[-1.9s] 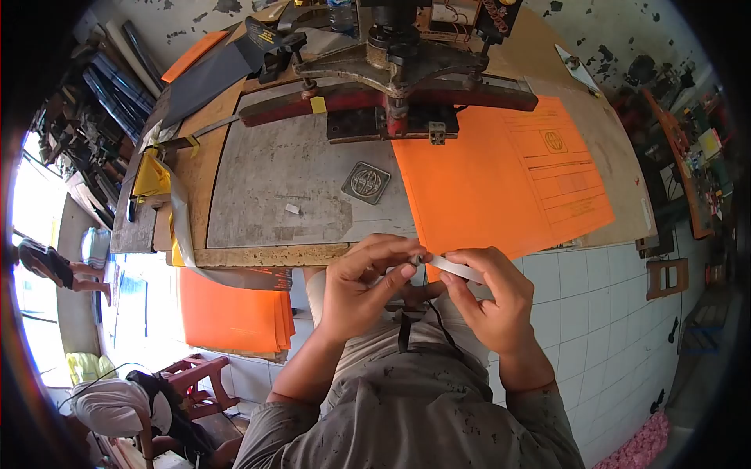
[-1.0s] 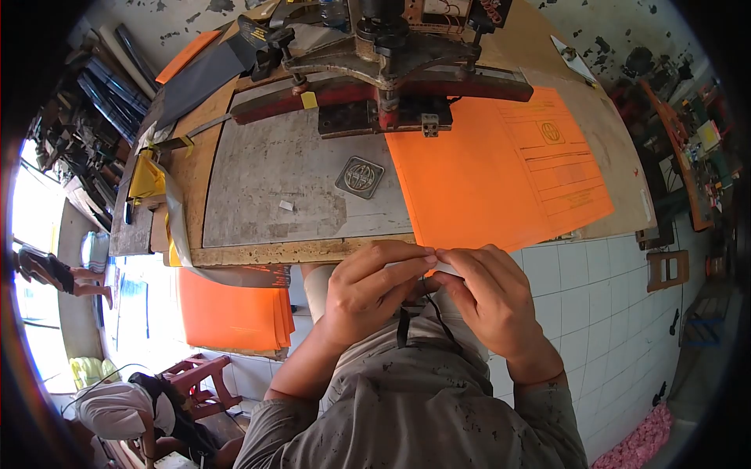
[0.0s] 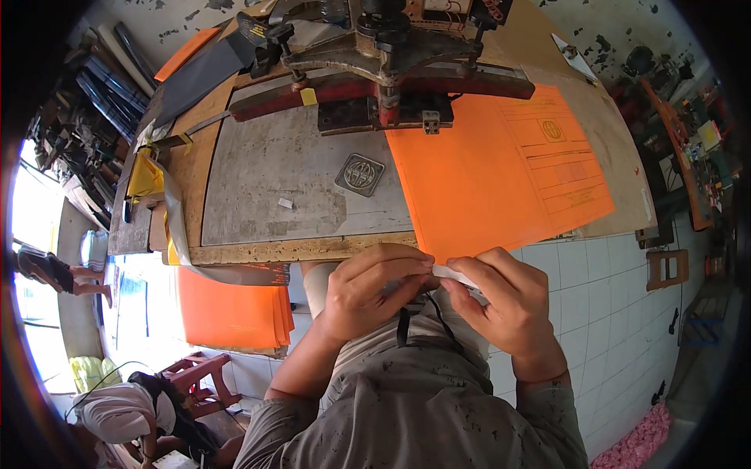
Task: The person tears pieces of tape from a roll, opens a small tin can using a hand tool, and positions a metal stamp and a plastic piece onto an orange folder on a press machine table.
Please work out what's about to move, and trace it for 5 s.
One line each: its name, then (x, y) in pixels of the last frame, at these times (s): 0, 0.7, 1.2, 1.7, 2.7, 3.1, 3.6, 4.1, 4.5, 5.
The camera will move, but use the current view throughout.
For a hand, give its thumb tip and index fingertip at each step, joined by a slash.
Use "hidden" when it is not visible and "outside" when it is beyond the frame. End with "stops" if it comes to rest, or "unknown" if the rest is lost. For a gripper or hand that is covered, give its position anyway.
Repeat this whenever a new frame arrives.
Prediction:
white tape roll: (458, 278) (472, 278) (458, 284) (454, 289) (448, 276) (484, 250) (428, 324) hidden hidden hidden
small metal die block: hidden (419, 265) hidden hidden (425, 265) (431, 282) (426, 283) (427, 284) (427, 286) (396, 324)
left hand: (419, 275)/(424, 262) (406, 276)/(409, 260) (417, 284)/(424, 272) (419, 283)/(419, 268) (420, 280)/(410, 262) (417, 290)/(407, 285) (422, 293)/(406, 282) (424, 296)/(410, 278) (423, 297)/(412, 279) (399, 332)/(392, 318)
right hand: (449, 282)/(455, 261) (462, 282)/(468, 260) (443, 289)/(451, 270) (441, 301)/(446, 275) (440, 292)/(443, 267) (447, 296)/(457, 285) (443, 294)/(452, 276) (460, 268)/(460, 260) (444, 288)/(449, 278) (426, 326)/(432, 319)

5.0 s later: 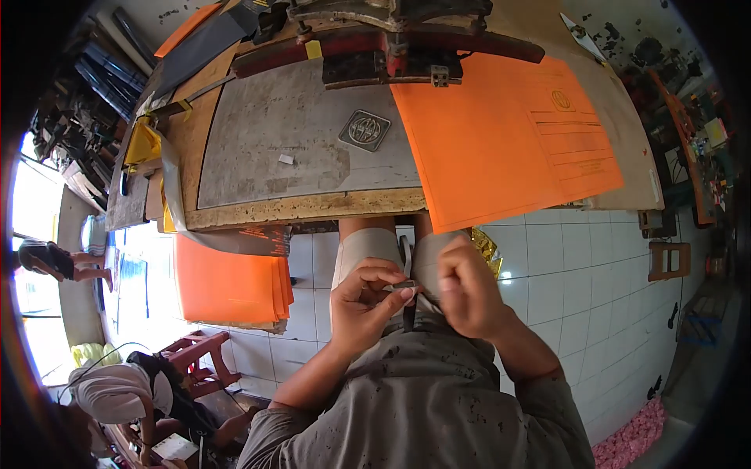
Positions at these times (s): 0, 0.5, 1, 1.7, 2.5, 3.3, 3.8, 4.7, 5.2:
white tape roll: hidden hidden (402, 270) (460, 300) (537, 303) (552, 304) (507, 280) (518, 263) (504, 262)
small metal die block: (402, 285) (388, 284) (337, 285) hidden hidden hidden hidden hidden hidden
left hand: (406, 295)/(398, 279) (391, 295)/(380, 277) (345, 295)/(329, 276) (116, 285)/(100, 250) (189, 264)/(181, 246) (409, 279)/(404, 254) (481, 297)/(488, 261) (482, 283)/(485, 259) (475, 275)/(480, 250)
right hand: (435, 286)/(442, 279) (406, 260)/(399, 254) (399, 266)/(400, 264) (484, 320)/(473, 305) (589, 297)/(518, 270) (595, 291)/(557, 286) (518, 297)/(516, 276) (561, 272)/(532, 252) (525, 266)/(508, 243)

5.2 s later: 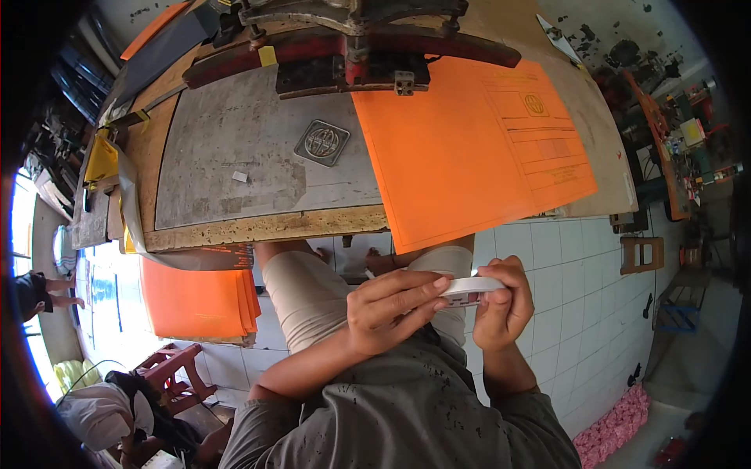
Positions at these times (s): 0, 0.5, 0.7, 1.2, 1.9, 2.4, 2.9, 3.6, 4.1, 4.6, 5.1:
white tape roll: (472, 288) (467, 293) (462, 289) (465, 290) (462, 296) (458, 284) (458, 291) (456, 283) (457, 276) (440, 273) (432, 281)
left hand: (441, 300)/(446, 278) (440, 301)/(451, 283) (444, 305)/(448, 278) (436, 303)/(446, 278) (440, 304)/(456, 280) (421, 294)/(431, 271) (428, 306)/(433, 286) (425, 299)/(423, 276) (422, 288)/(423, 267) (419, 293)/(412, 251) (399, 288)/(398, 269)
right hand: (494, 294)/(476, 267) (456, 300)/(460, 269) (477, 290)/(469, 264) (457, 295)/(458, 266) (454, 296)/(450, 272) (490, 290)/(488, 248) (471, 301)/(458, 275) (457, 297)/(470, 268) (462, 285)/(468, 261) (450, 288)/(444, 262) (433, 306)/(421, 266)

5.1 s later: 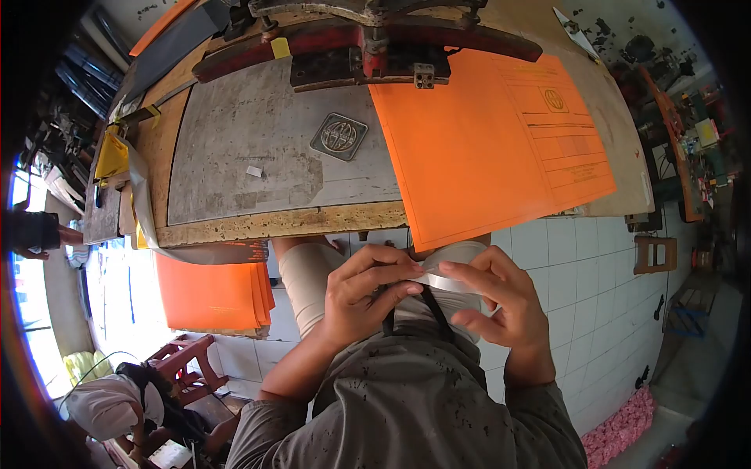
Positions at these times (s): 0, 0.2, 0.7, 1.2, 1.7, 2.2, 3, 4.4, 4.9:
white tape roll: (452, 283) (446, 283) (460, 289) (469, 290) (475, 273) (472, 268) (445, 256) hidden hidden
small metal die block: hidden hidden (419, 275) (432, 283) (436, 287) (433, 280) (435, 303) (260, 207) (266, 209)
left hand: (417, 288)/(417, 268) (419, 284)/(410, 271) (415, 285)/(407, 273) (421, 291)/(424, 275) (421, 294)/(430, 272) (419, 290)/(428, 266) (432, 299)/(428, 288) (272, 195)/(264, 191) (279, 197)/(269, 193)
right hand: (452, 307)/(442, 267) (446, 300)/(438, 268) (443, 310)/(426, 280) (450, 305)/(437, 278) (454, 303)/(449, 287) (448, 301)/(445, 281) (446, 288)/(452, 278) unknown

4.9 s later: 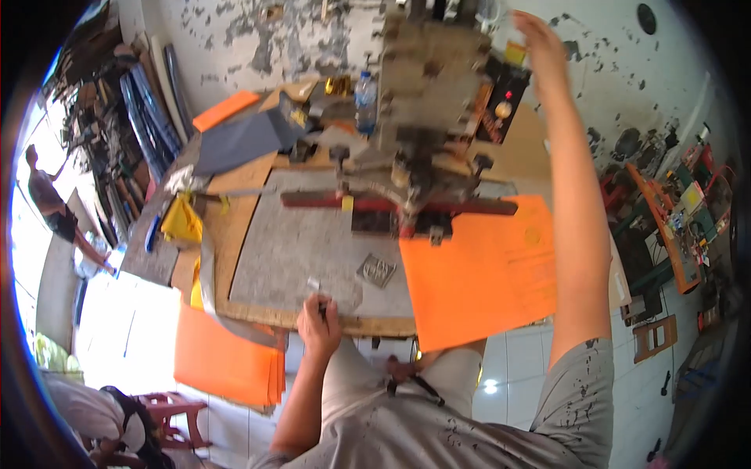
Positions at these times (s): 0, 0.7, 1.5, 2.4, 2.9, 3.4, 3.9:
small metal die block: (322, 310) (314, 308) (292, 279) (295, 282) stops
small white taped block: (313, 283) (313, 283) (313, 283) (313, 283) (354, 313) (399, 346) (401, 342)
left hand: (331, 303)/(325, 299) (325, 300)/(325, 296) (295, 281)/(294, 274) (299, 288)/(301, 271) (352, 322)/(352, 309) (389, 348)/(394, 338) (385, 361)/(396, 340)
right hand: (519, 20)/(512, 15) (498, 301)/(511, 278) (393, 326)/(395, 303) (367, 297)/(371, 281) (377, 324)/(379, 311) (403, 348)/(406, 340) (405, 352)/(407, 342)

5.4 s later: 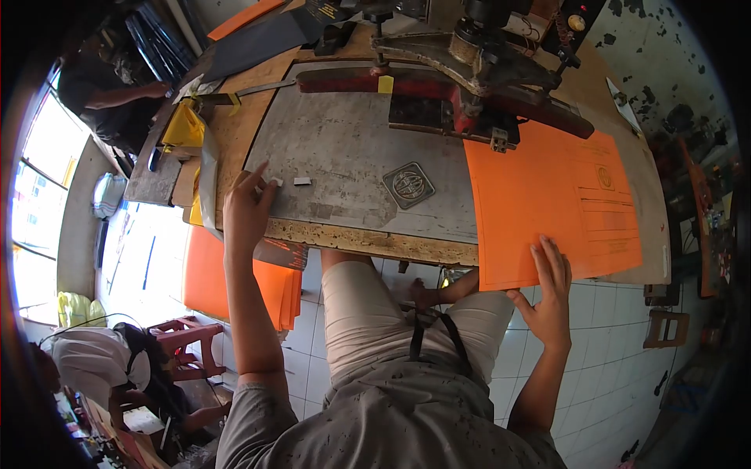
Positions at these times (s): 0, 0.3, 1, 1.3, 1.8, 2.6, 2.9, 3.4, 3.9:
small white taped block: (277, 182) (270, 182) (256, 182) (256, 182) (256, 182) (256, 182) (256, 182) hidden hidden
square metal emblem stamp: (408, 185) (408, 185) (411, 178) (402, 179) (351, 172) (251, 150) (251, 150) hidden hidden
orange printed folder: (554, 205) (554, 203) (567, 199) (525, 204) (503, 203) (469, 192) (443, 202) stops
left hand: (268, 184)/(267, 170) (314, 186)/(317, 169) (406, 201)/(405, 152) (404, 204)/(399, 137) (346, 184)/(341, 142) (241, 76)/(239, 96) (293, 12)/(296, 2) (333, 4)/(334, 4) (336, 4)/(336, 6)
right hand: (509, 291)/(534, 247) (533, 280)/(533, 249) (550, 264)/(548, 239) (497, 279)/(492, 245) (446, 283)/(447, 249) (535, 240)/(538, 212) (489, 253)/(496, 228) (486, 256)/(499, 243) (486, 246)/(499, 232)

